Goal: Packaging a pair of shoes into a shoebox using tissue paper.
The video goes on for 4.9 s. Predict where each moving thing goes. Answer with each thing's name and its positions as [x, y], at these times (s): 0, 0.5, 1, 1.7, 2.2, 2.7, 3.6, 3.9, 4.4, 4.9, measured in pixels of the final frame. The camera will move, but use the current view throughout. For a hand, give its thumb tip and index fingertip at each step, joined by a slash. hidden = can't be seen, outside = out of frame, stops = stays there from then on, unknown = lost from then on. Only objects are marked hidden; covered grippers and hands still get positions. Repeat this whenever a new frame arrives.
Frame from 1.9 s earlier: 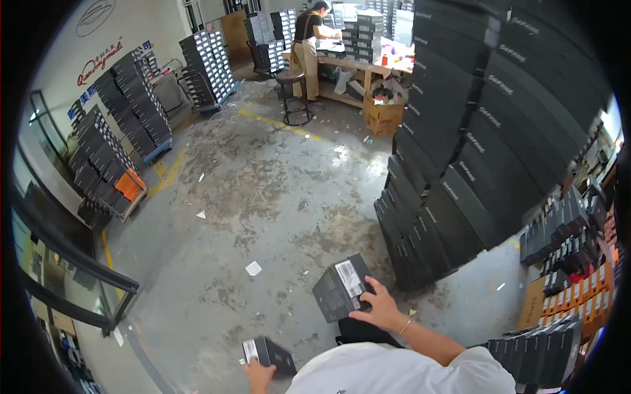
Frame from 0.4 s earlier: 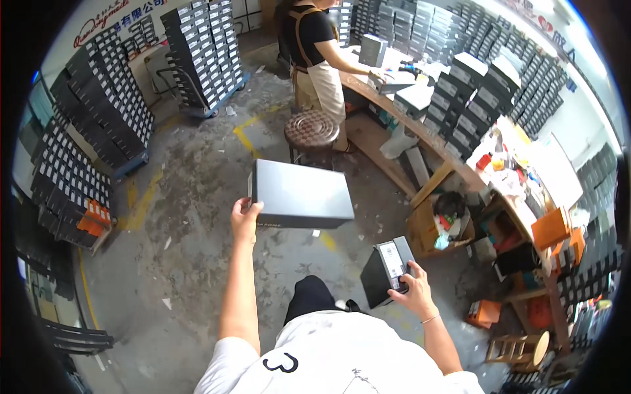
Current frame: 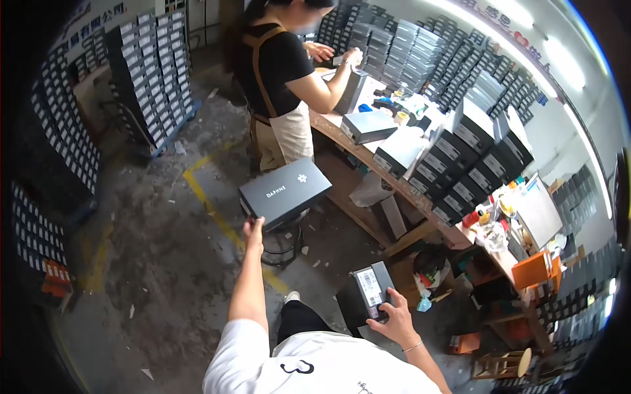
dark gray Daphne shoebox: [285, 192] [284, 200] [289, 198] [321, 196] [321, 196] hidden hidden hidden hidden hidden
dark gray shoebox with white label: [365, 295] [322, 199] hidden hidden hidden hidden hidden hidden hidden hidden
left hand: [262, 219]/[255, 213] [269, 228]/[266, 227] [262, 213]/[261, 213] [484, 375]/[492, 369] unknown
right hand: [371, 322]/[381, 310] [329, 243]/[335, 222] [283, 241]/[271, 221] [368, 362]/[369, 361] outside outside outside outside unknown

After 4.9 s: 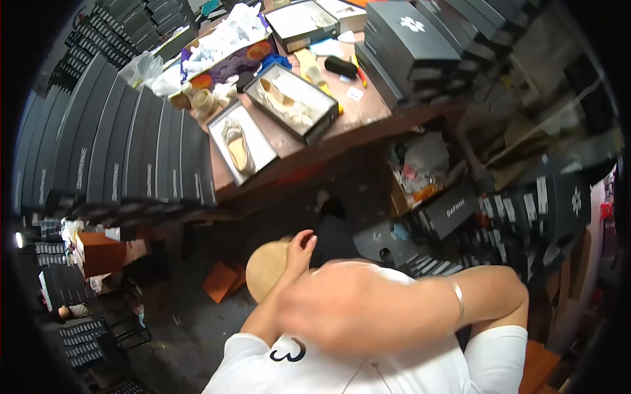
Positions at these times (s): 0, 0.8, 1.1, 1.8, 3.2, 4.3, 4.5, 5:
champagne shoe with bow: [286, 101] [286, 101] [278, 108] [248, 95] [265, 122] [258, 129] [254, 144] [262, 133]
champagne shoe with bow: [237, 146] [233, 150] [237, 152] [203, 88] stops
left hand: [314, 237]/[312, 231] [234, 156]/[218, 146] [235, 156]/[224, 144] [192, 104]/[206, 107] [236, 120]/[255, 115] [233, 135]/[250, 131] [227, 145]/[247, 137] [236, 132]/[258, 124]
right hand: [303, 326]/[300, 313] [298, 102]/[298, 104] [291, 104]/[287, 105] [261, 85]/[260, 84] [261, 110]/[257, 108] [270, 117]/[270, 113] [285, 113]/[280, 103] [272, 96]/[264, 95]

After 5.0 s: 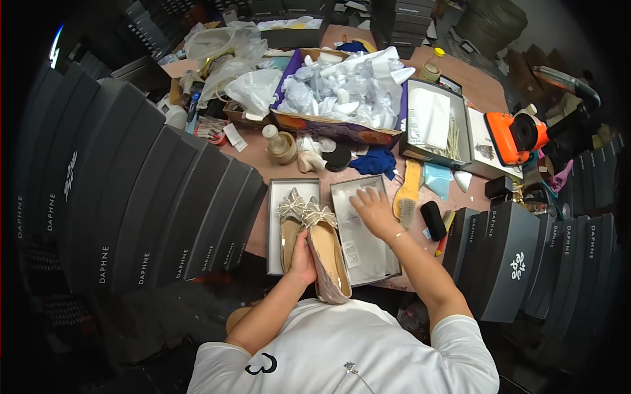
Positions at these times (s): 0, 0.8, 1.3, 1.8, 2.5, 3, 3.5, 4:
champagne shoe with bow: [326, 252] [326, 260] [332, 253] [343, 247] [352, 249] [352, 235] [359, 232] [368, 223]
champagne shoe with bow: [291, 227] [291, 227] [291, 227] [291, 227] [291, 227] [291, 219] [264, 235] [266, 245]
crumpled tissue paper wad: [350, 221] [350, 221] [334, 246] hidden hidden hidden hidden hidden
white toe insert: [363, 194] [318, 230] [318, 230] hidden hidden hidden hidden hidden
left hand: [303, 229]/[329, 230] [316, 241]/[329, 241] [322, 234]/[327, 231] [335, 229]/[331, 217] [347, 228]/[339, 210] [310, 258]/[285, 233] [270, 244]/[293, 236] [278, 247]/[310, 238]
right hand: [362, 208]/[355, 198] [345, 234]/[339, 202] [328, 252]/[328, 236] [342, 266]/[342, 249] [354, 224]/[368, 198] [355, 245]/[367, 221] [352, 249]/[361, 239] [367, 255]/[374, 234]

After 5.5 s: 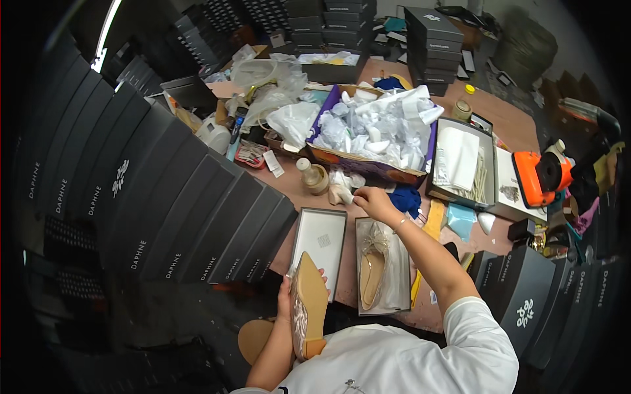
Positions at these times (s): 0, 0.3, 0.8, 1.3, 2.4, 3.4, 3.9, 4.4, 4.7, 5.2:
champagne shoe with bow: [309, 305] [310, 317] [312, 304] [316, 294] [311, 307] [330, 299] [343, 312] [338, 313] stops
beige cleaning cloth: [340, 194] [340, 189] [335, 224] [315, 172] [375, 183] [339, 293] [347, 254] [331, 255] [331, 297] [342, 318]
left hand: [283, 275]/[313, 266] [284, 296]/[304, 282] [292, 276]/[314, 267] [302, 266]/[324, 259] [280, 278]/[310, 266] [317, 265]/[342, 261] [329, 278]/[356, 276] [324, 280]/[348, 277] [320, 279]/[344, 273] [317, 278]/[345, 272]
right hand: [355, 198]/[357, 195] [336, 201]/[336, 197] [331, 227]/[328, 214] [323, 179]/[311, 164] [382, 169]/[381, 168] [354, 299]/[341, 290] [350, 284]/[350, 278] [337, 283]/[334, 278] [336, 282]/[337, 278] [353, 322]/[353, 318]

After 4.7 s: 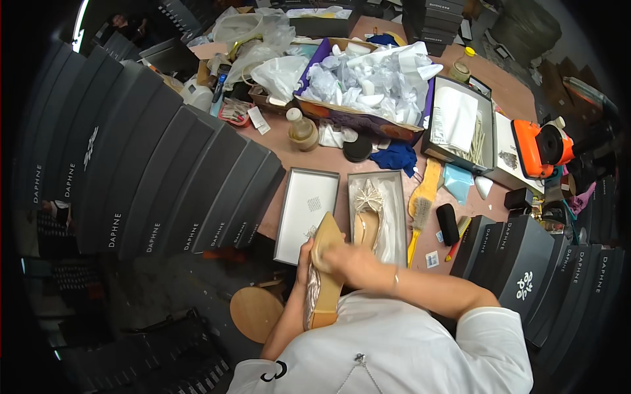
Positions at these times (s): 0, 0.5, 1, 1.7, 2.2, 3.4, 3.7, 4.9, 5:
champagne shoe with bow: [367, 215] [367, 215] [367, 215] [367, 215] [367, 215] [367, 215] [372, 209] [335, 268] [332, 266]
champagne shoe with bow: [324, 271] [325, 271] [321, 268] [330, 271] [328, 271] [308, 217] [320, 198] stops
beige cleaning cloth: [321, 256] [333, 280] [312, 269] [330, 243] [326, 234] [399, 204] [412, 222] [334, 244] [324, 263]
left hand: [309, 236]/[335, 230] [305, 236]/[336, 229] [303, 235]/[331, 228] [304, 236]/[336, 231] [304, 237]/[335, 230] [312, 201]/[304, 183] [379, 242]/[369, 237] [320, 231]/[340, 224] [318, 231]/[339, 225]
right hand: [327, 239]/[328, 235] [346, 284]/[346, 280] [323, 245]/[322, 241] [337, 252]/[337, 245] [333, 263]/[333, 260] [386, 201]/[386, 201] [415, 206]/[410, 211] [335, 257]/[340, 252] [332, 259]/[337, 253]

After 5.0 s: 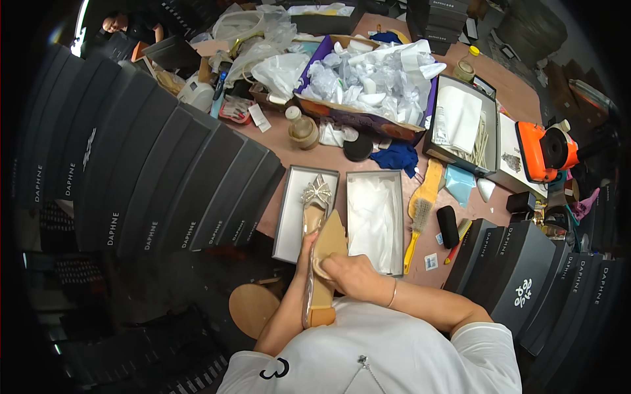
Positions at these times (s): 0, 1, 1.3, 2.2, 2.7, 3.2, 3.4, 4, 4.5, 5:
champagne shoe with bow: [325, 271] [322, 266] [324, 258] [327, 264] [323, 266] [321, 267] [320, 265] [311, 267] [293, 263] [284, 265]
beige cleaning cloth: [321, 266] [320, 269] [302, 278] [340, 226] [319, 231] [311, 261] [351, 203] [319, 242] [310, 312] [338, 267]
left hand: [317, 234]/[338, 228] [310, 232]/[336, 227] [309, 230]/[334, 225] [310, 233]/[336, 228] [309, 230]/[336, 225] [310, 229]/[336, 224] [309, 230]/[339, 223] [304, 229]/[333, 222] [285, 225]/[311, 218] [278, 227]/[309, 214]
right hand: [330, 261]/[335, 255] [329, 265]/[334, 261] [319, 248]/[323, 244] [334, 266]/[341, 260] [319, 263]/[326, 257] [324, 246]/[329, 240] [350, 213]/[354, 201] [330, 246]/[330, 239] [318, 309]/[311, 301] [334, 278]/[332, 268]

